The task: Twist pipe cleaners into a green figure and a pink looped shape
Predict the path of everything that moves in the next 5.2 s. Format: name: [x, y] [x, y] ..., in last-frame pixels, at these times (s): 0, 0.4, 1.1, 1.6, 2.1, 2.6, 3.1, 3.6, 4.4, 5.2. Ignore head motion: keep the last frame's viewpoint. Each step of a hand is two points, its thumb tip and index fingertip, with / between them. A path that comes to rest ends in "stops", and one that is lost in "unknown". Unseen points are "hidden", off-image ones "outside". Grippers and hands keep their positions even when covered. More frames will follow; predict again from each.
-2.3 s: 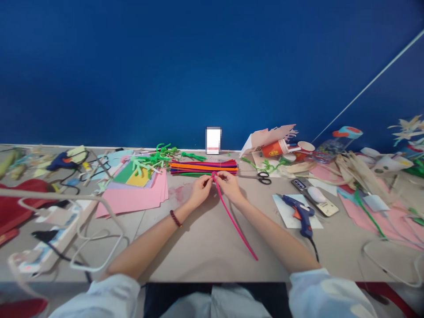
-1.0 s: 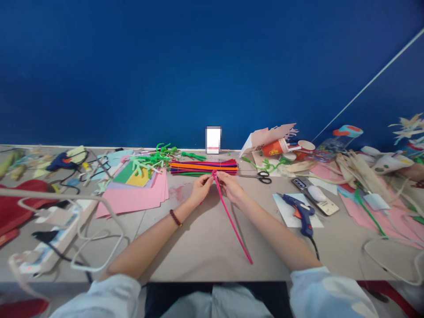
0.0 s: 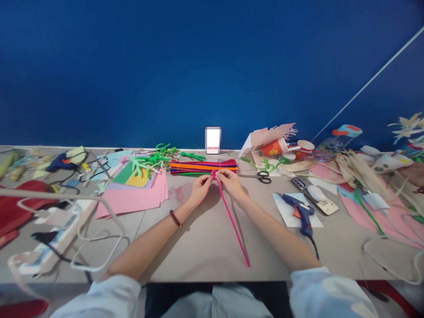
right hand: [216, 172]/[217, 175] [217, 173]/[217, 175] [217, 174]/[216, 176] [217, 171]/[221, 179] [216, 176]/[220, 179] [215, 181]/[218, 181] [216, 182]/[219, 184] [217, 174]/[221, 178] [217, 174]/[215, 173] [222, 176]/[215, 175]

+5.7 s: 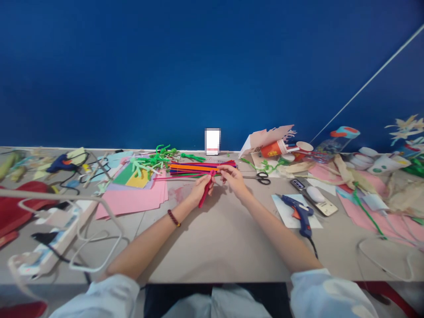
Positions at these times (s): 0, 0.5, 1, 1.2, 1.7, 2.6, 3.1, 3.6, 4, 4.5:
right hand: [220, 171]/[218, 168] [216, 173]/[216, 175] [215, 174]/[217, 181] [215, 174]/[217, 180] stops

